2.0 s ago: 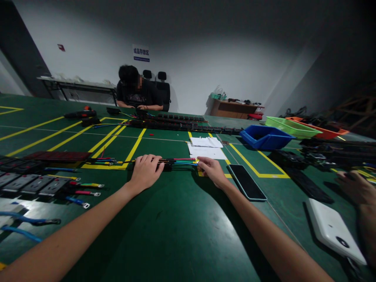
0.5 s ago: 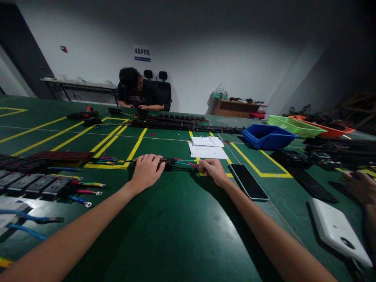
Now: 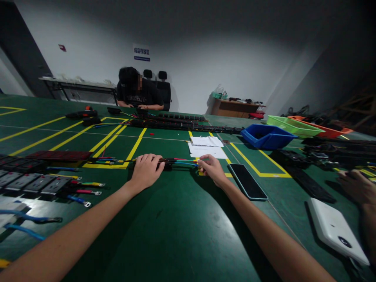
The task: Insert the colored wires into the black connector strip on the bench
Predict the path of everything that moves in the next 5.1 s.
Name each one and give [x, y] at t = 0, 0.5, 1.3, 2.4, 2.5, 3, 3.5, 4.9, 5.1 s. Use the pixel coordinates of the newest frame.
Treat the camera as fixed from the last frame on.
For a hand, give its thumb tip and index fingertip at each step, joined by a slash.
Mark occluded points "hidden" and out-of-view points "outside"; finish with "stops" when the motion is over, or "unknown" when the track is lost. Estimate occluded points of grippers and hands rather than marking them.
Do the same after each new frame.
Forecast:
right hand: [197, 161]/[200, 161] [200, 161]/[200, 158] [199, 160]/[199, 161] [199, 162]/[196, 162] [199, 160]/[198, 164] [197, 158]/[199, 165] [199, 168]/[199, 162] [198, 159]/[199, 167] [197, 163]/[198, 161]

